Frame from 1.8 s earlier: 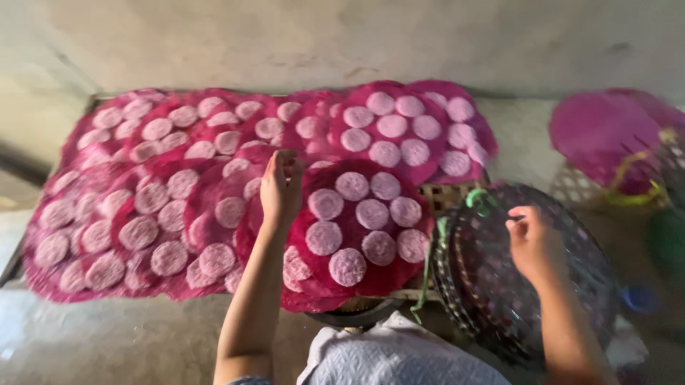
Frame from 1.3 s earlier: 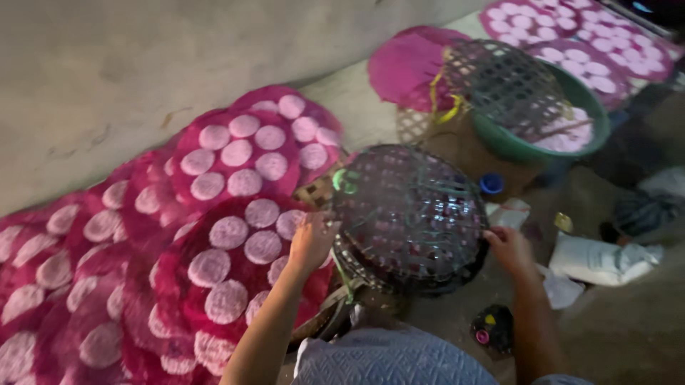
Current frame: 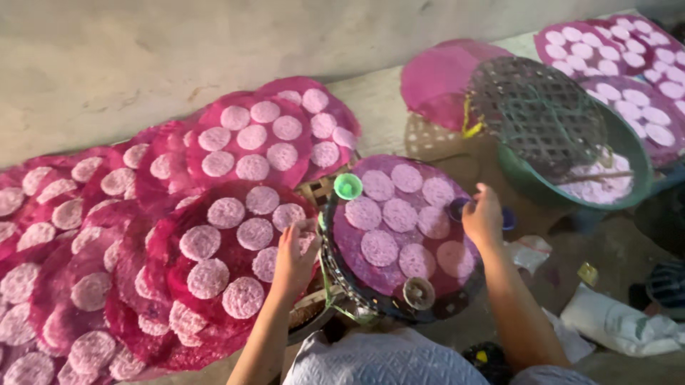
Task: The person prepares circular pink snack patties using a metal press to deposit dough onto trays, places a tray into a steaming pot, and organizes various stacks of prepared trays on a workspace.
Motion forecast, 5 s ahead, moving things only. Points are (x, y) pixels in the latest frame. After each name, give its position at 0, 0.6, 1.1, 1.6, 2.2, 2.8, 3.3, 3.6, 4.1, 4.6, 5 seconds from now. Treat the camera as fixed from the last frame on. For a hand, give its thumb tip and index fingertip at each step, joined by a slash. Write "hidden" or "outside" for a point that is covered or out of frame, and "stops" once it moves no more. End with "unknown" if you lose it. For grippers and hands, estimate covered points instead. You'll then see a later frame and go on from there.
pink mesh sheet with patties: (405, 222) (405, 222) (405, 222) (405, 222) (405, 222) (405, 222) (432, 189) (371, 180) (239, 254) (261, 237) (261, 237)
black woven bamboo tray: (391, 299) (391, 299) (391, 299) (377, 256) (411, 225) (422, 215) (422, 215) (422, 215) (422, 215) (422, 215) (419, 199)
small green cup: (348, 187) (348, 187) (379, 250) (474, 253) hidden hidden hidden hidden hidden hidden hidden
small dark blue cup: (460, 210) (385, 174) (390, 249) (483, 258) (505, 214) hidden hidden hidden (505, 220) stops
small brown cup: (418, 293) (418, 293) (418, 293) (471, 250) hidden hidden hidden hidden hidden hidden hidden
left hand: (318, 240)/(311, 223) (258, 266)/(256, 252) (303, 294)/(306, 281) (316, 286)/(322, 272) (348, 249)/(350, 243) (370, 186)/(360, 176) (372, 172)/(376, 162) (281, 160)/(293, 142) (195, 227)/(194, 214) (300, 222)/(297, 211) (349, 200)/(338, 189)
right hand: (458, 202)/(477, 181) (382, 188)/(388, 162) (378, 260)/(380, 226) (461, 261)/(491, 239) (497, 222)/(515, 191) (499, 195)/(503, 184) (490, 172)/(495, 166) (439, 144)/(440, 140) (421, 243)/(427, 231) (473, 280)/(479, 271) (460, 258)/(463, 253)

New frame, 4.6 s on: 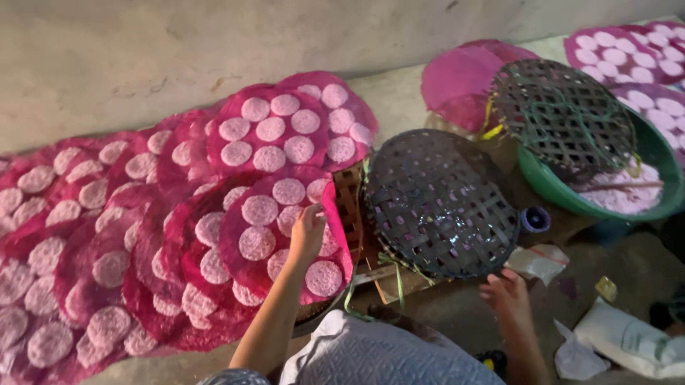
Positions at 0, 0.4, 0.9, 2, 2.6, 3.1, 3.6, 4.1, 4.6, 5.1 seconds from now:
pink mesh sheet with patties: hidden hidden (420, 196) (420, 196) (420, 196) (420, 196) (420, 196) (423, 196) (425, 196) (437, 201)
black woven bamboo tray: (441, 203) (439, 196) (472, 137) (544, 93) stops
small brown cup: hidden hidden (427, 241) (416, 213) (436, 149) (522, 189) (525, 204) (535, 211) stops
small blue cup: hidden hidden hidden (386, 149) (431, 159) (516, 193) hidden hidden hidden hidden
small dark purple cup: hidden hidden hidden (482, 197) (482, 197) (506, 203) hidden hidden hidden hidden
left hand: (324, 216)/(321, 204) (373, 195)/(362, 184) (338, 181)/(332, 164) (349, 206)/(340, 199) (320, 239)/(317, 230) (356, 220)/(354, 212) (373, 200)/(370, 192) (369, 174)/(364, 169) (369, 164)/(366, 159) (394, 163)/(389, 157)
right hand: (494, 276)/(500, 268) (482, 254)/(485, 250) (534, 211)/(540, 205) (413, 229)/(411, 203) (427, 167)/(438, 142) (503, 201)/(529, 178) (508, 200)/(528, 184) (489, 189)/(492, 187) (488, 181)/(493, 177) (501, 173)/(502, 171)

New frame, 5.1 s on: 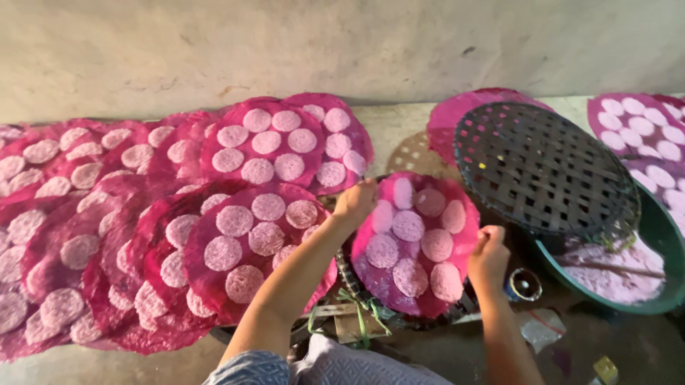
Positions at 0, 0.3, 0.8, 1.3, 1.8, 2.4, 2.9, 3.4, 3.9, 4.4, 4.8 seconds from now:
pink mesh sheet with patties: (417, 244) (408, 212) (96, 186) (107, 227) stops
woven tray with green and red strings: (407, 262) (407, 262) (407, 262) (407, 262) (399, 241) (407, 243) (378, 207) (545, 162) (480, 150) stops
small blue cup: hidden hidden hidden hidden hidden hidden hidden (379, 188) (396, 217) (421, 288) (421, 286)
small dark blue cup: hidden hidden hidden hidden hidden hidden hidden (397, 290) (397, 290) (415, 296) (413, 293)
small pink cup: hidden hidden hidden hidden hidden hidden hidden (477, 247) (477, 243) (485, 235) (490, 229)
left hand: (374, 199)/(371, 192) (327, 181)/(325, 172) outside (171, 255)/(172, 244) (327, 201)/(327, 188) (337, 203)/(335, 192) (289, 183)/(297, 171) (390, 198)/(377, 171) (400, 233)/(395, 204) (413, 309)/(423, 269) (415, 308)/(418, 267)
right hand: (482, 231)/(484, 229) (473, 183)/(473, 185) (173, 119)/(175, 107) (373, 282)/(377, 274) (456, 328)/(464, 322) (458, 301)/(464, 301) (466, 273)/(474, 254) (539, 246)/(560, 239) (466, 238)/(496, 228) (479, 230)/(497, 231) (486, 224)/(499, 217)

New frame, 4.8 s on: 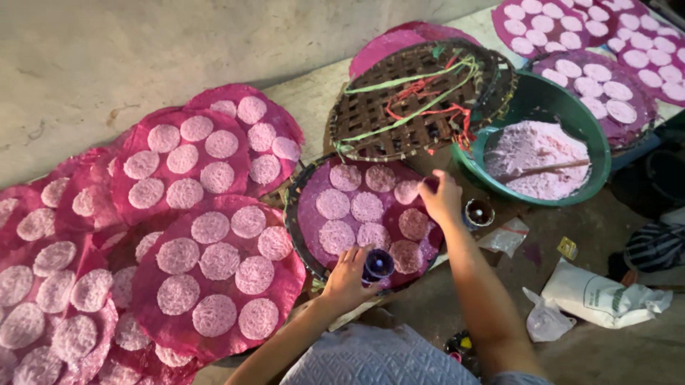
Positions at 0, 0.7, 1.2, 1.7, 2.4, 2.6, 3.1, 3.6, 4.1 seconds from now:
pink mesh sheet with patties: (367, 221) (367, 221) (367, 221) (367, 221) (369, 228) (375, 229) (324, 258) outside (23, 281)
small blue cup: (378, 263) (391, 260) (461, 236) hidden hidden hidden hidden hidden hidden
small dark blue cup: (374, 272) (389, 267) (454, 237) hidden hidden hidden hidden hidden hidden
small pink cup: (430, 186) (408, 257) (469, 237) (483, 220) (479, 215) stops
left hand: (378, 286)/(370, 246) (400, 284)/(386, 230) (432, 271)/(416, 222) (325, 238)/(315, 220) (315, 218)/(308, 203) (318, 217)/(322, 205) (226, 234)/(226, 209) outside (186, 306)/(182, 288)
right hand: (424, 182)/(435, 172) (400, 269)/(404, 239) (452, 250)/(471, 215) (466, 234)/(483, 210) (429, 209)/(429, 211) (429, 210)/(435, 201) (363, 188)/(364, 184) (130, 212)/(129, 188) (372, 296)/(383, 286)

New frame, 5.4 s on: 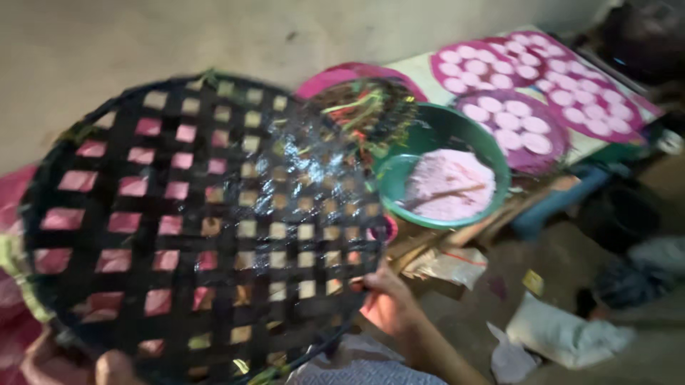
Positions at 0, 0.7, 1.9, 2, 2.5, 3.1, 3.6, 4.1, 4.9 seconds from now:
pink mesh sheet with patties: (510, 128) (510, 128) (510, 128) (510, 128) (510, 128) (505, 114) (509, 110) (536, 105) (543, 95)
glossy black woven tray with green string: (203, 230) outside outside (679, 65) (679, 63) outside (661, 98) (572, 118) (554, 95)
left hand: (167, 321)/(112, 304) (542, 147)/(545, 130) (552, 136)/(534, 107) (555, 134)/(535, 104) (518, 76)/(491, 45) (575, 115)/(567, 107) (559, 91)/(553, 92) (600, 109)/(596, 109) (468, 157)/(459, 153)
right hand: (373, 279)/(356, 258) outside outside outside outside outside outside (621, 135)/(603, 121) (596, 114)/(581, 105)

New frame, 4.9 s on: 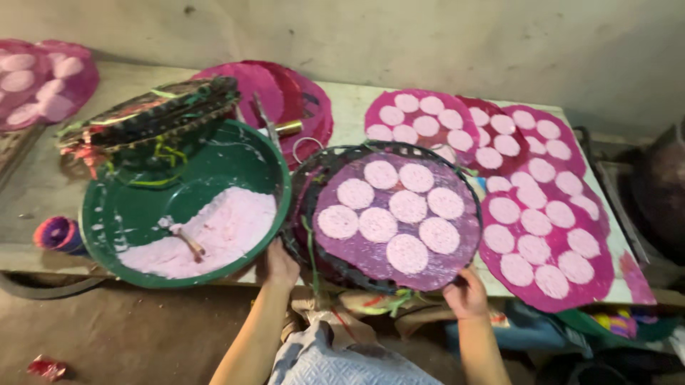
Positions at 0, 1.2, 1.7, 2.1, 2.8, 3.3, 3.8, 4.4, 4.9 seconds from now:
small pink cup: (53, 233) (53, 233) (53, 233) (53, 233) (70, 221) outside (199, 197) (391, 194) (385, 209)
stack of colorful small cups: (62, 236) (62, 236) (62, 236) (62, 236) (77, 224) outside (195, 186) (373, 209) (326, 208)
left hand: (274, 234)/(286, 225) (316, 265)/(315, 255) (308, 298)/(307, 286) (255, 310)/(264, 298) (107, 228)/(107, 219) (5, 232)/(48, 208) (242, 247)/(214, 174) (378, 242)/(367, 199) (342, 241)/(323, 204)
right hand: (460, 269)/(457, 247) (452, 268)/(457, 262) (428, 178)/(424, 172) (434, 161)/(436, 150) (333, 169)/(336, 163) (229, 174)/(225, 161) (241, 191)/(236, 175) (391, 204)/(388, 203) (383, 216)/(379, 218)

